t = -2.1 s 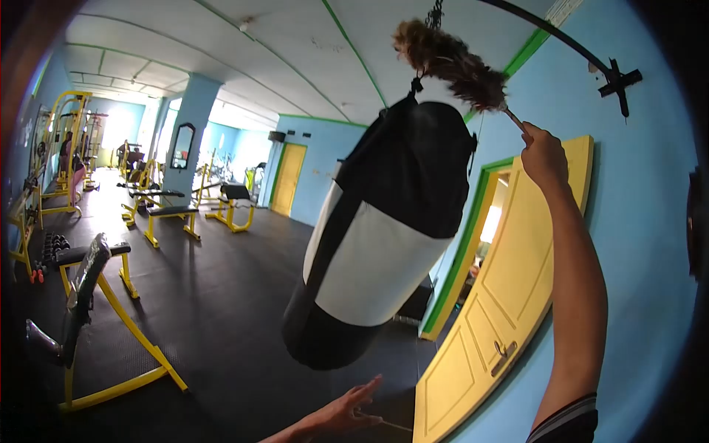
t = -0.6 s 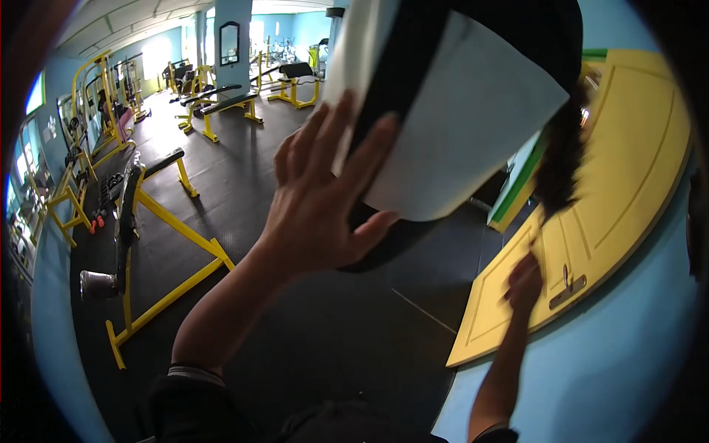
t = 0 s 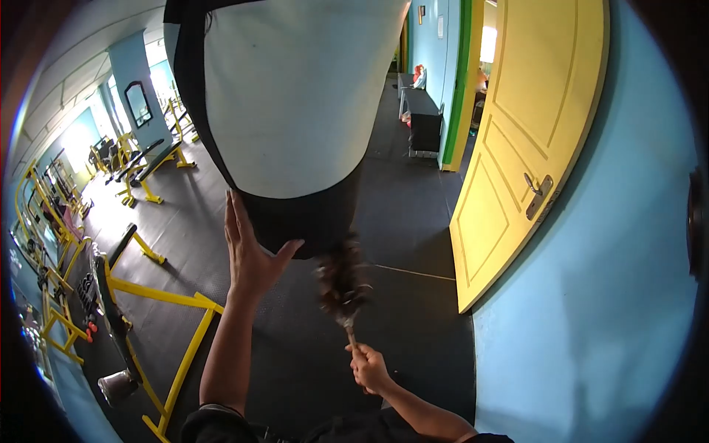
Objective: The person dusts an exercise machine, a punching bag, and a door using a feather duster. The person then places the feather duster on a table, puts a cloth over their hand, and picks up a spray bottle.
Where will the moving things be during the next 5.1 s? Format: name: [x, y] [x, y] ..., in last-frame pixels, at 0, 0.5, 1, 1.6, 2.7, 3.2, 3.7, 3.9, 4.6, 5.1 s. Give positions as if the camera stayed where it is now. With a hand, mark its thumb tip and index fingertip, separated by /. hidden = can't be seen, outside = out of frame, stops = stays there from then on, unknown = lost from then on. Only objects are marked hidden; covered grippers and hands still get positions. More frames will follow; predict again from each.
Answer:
brown feather duster: [342, 286] [359, 301] [371, 302] [343, 310] [403, 277] [412, 275] [377, 261] [282, 277] [427, 234] [425, 268]
black and white punching bag: [294, 100] [327, 95] [321, 101] [282, 110] [311, 96] [272, 99] [256, 96] [258, 93] [304, 93] [317, 96]
left hand: [298, 241]/[234, 193] [319, 248]/[257, 202] [337, 264]/[275, 221] [325, 273]/[254, 240] [353, 266]/[292, 239] [348, 272]/[322, 255] [344, 272]/[350, 268] [334, 276]/[349, 275] [346, 294]/[357, 285] [341, 279]/[340, 281]
right hand: [352, 354]/[345, 354] [380, 361]/[373, 359] [395, 369]/[389, 366] [383, 372]/[376, 373] [498, 292]/[493, 290] [499, 312]/[495, 309] [411, 297]/[409, 292] [389, 314]/[386, 310] [434, 320]/[434, 316] [456, 333]/[453, 327]

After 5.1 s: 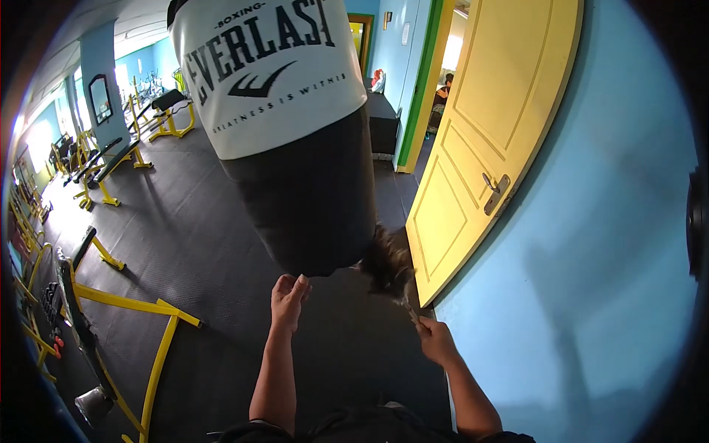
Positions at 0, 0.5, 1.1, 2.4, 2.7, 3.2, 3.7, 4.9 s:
brown feather duster: [387, 264] [366, 271] [466, 274] [534, 231] [474, 267] [517, 222] [502, 199] outside
black and white punching bag: [282, 94] [273, 94] [273, 121] stops
yellow paneled door: [493, 133] [493, 133] [493, 133] [513, 114] [515, 119] [522, 121] [504, 119] [469, 62]
left hand: [304, 276]/[303, 279] [300, 276]/[302, 275] [368, 292]/[361, 286] [498, 203]/[498, 189] [492, 209]/[498, 191] [496, 208]/[496, 189] [483, 194]/[471, 173] [439, 152]/[431, 145]
right hand: [422, 325]/[418, 320] [459, 284]/[453, 280] [476, 349]/[469, 352] [495, 284]/[499, 280] [438, 303]/[440, 305] [492, 278]/[497, 273] [504, 257]/[506, 252] [530, 14]/[529, 12]

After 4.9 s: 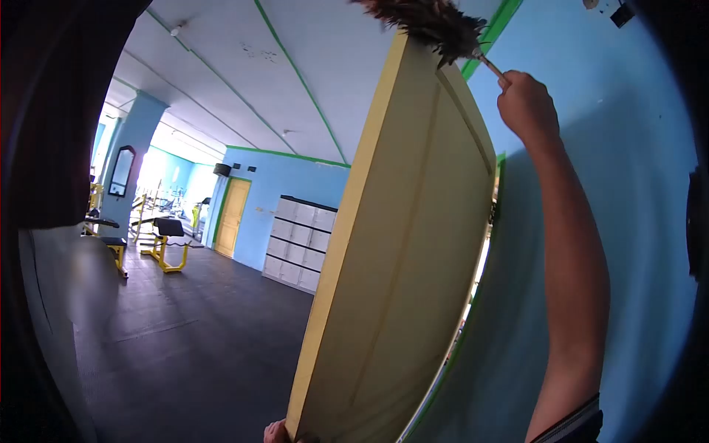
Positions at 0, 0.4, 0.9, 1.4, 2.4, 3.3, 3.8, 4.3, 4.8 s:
brown feather duster: [434, 24] [491, 98] [516, 142] [522, 175] [498, 265] [373, 336] [413, 373] [491, 344] outside
yellow paneled door: [399, 266] [398, 276] [414, 280] [398, 280] [364, 340] [362, 382] [357, 382] [364, 379] [366, 382]
left hand: [305, 439]/[295, 424] [304, 441]/[270, 425] [344, 433]/[328, 417] [326, 436]/[323, 424] [310, 422]/[280, 411] [263, 392]/[247, 382] [251, 383]/[234, 368] [260, 385]/[234, 370] [262, 389]/[234, 372]
right hand: [505, 87]/[505, 87] [535, 132]/[538, 132] [549, 179]/[550, 176] [542, 215]/[543, 211] [473, 323]/[473, 317] [380, 424]/[383, 406] outside [462, 404]/[464, 395] outside

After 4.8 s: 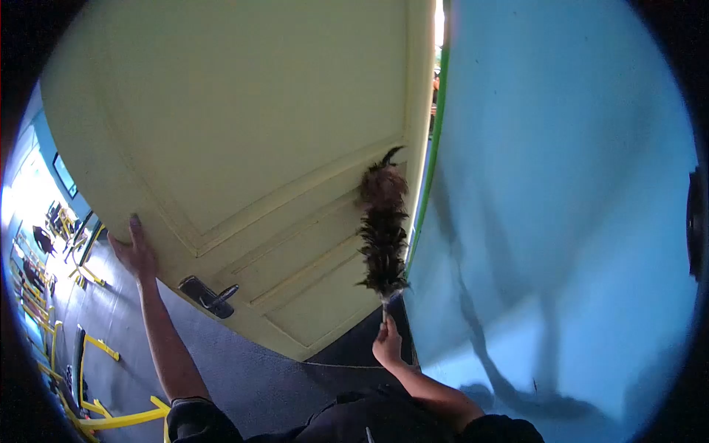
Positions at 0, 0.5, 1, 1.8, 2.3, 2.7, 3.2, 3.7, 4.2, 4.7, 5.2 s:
brown feather duster: [383, 233] [291, 302] [287, 306] outside [418, 92] [403, 223] [306, 312] [284, 337] [314, 332] [339, 323] [418, 246]
yellow paneled door: [271, 155] [260, 161] [243, 166] [196, 148] [258, 151] [253, 177] [240, 211] [233, 222] [262, 228] [258, 220] [271, 212]
left hand: [133, 219]/[118, 220] [144, 226]/[103, 234] [235, 267]/[210, 230] [155, 296]/[117, 271] [236, 314]/[227, 297] [245, 307]/[234, 297] [239, 304]/[228, 298] [233, 314]/[214, 296] [291, 340]/[269, 314] [295, 322]/[273, 301] [299, 318]/[276, 296]
right hand: [384, 326]/[386, 314] [373, 368]/[370, 358] [363, 365]/[358, 351] [238, 154]/[239, 124] [415, 202]/[418, 185] [401, 315]/[403, 304] [349, 398]/[348, 386] [337, 409]/[334, 396] [384, 386]/[378, 376] [397, 383]/[393, 372] [422, 325]/[424, 316]

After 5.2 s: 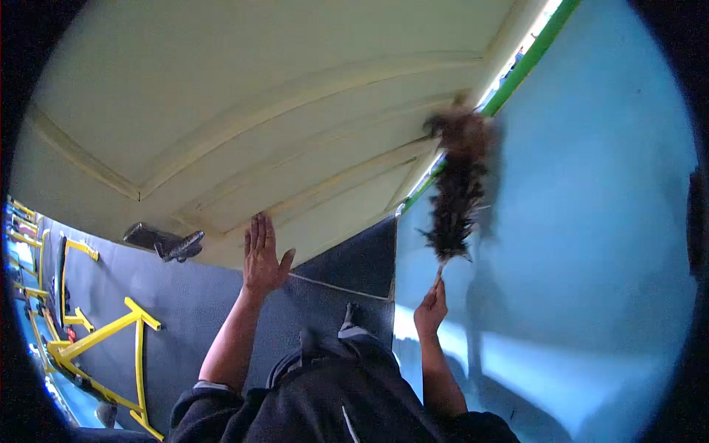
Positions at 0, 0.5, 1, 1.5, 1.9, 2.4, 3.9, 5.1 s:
brown feather duster: [456, 190] [450, 199] [443, 199] [352, 219] [293, 295] [341, 258] [395, 245] [300, 280]
yellow paneled door: [277, 100] [264, 100] [252, 95] [255, 96] [257, 98] [264, 118] [233, 125] [253, 129]
left hand: [291, 249]/[265, 217] [290, 254]/[268, 219] [283, 268]/[254, 235] [267, 266]/[238, 236] [235, 279]/[208, 254] [254, 284]/[232, 257] [251, 268]/[232, 260] [250, 285]/[229, 259]
right hand: [433, 286]/[437, 275] [421, 289]/[425, 278] [412, 315]/[417, 302] [384, 328]/[385, 313] [374, 352]/[368, 340] [391, 349]/[389, 336] [407, 320]/[405, 311] [338, 333]/[337, 330]

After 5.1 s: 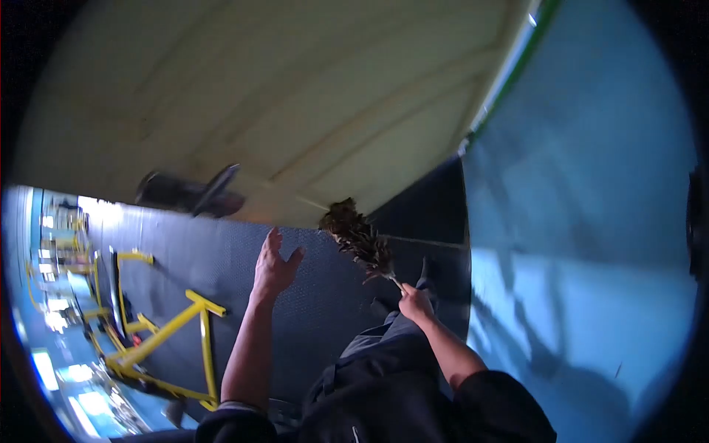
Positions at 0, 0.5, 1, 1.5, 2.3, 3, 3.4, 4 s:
brown feather duster: [359, 239] [397, 213] [471, 148] [488, 137] [477, 118] [461, 161] [466, 154] [448, 169]
yellow paneled door: [277, 89] [313, 115] [309, 79] [294, 72] [289, 91] [280, 125] [288, 120] [281, 107]
left hand: [303, 251]/[276, 228] [286, 227]/[234, 224] [323, 204]/[271, 202] [325, 199]/[265, 206] [257, 210]/[239, 206] [261, 262]/[240, 254] [233, 289]/[226, 286] [217, 306]/[212, 294]
right hand: [404, 292]/[403, 289] [397, 252]/[392, 252] [463, 187]/[458, 190] [467, 220]/[465, 213] [459, 200]/[453, 194] [450, 213]/[446, 215] [454, 203]/[455, 207] [432, 203]/[431, 205]

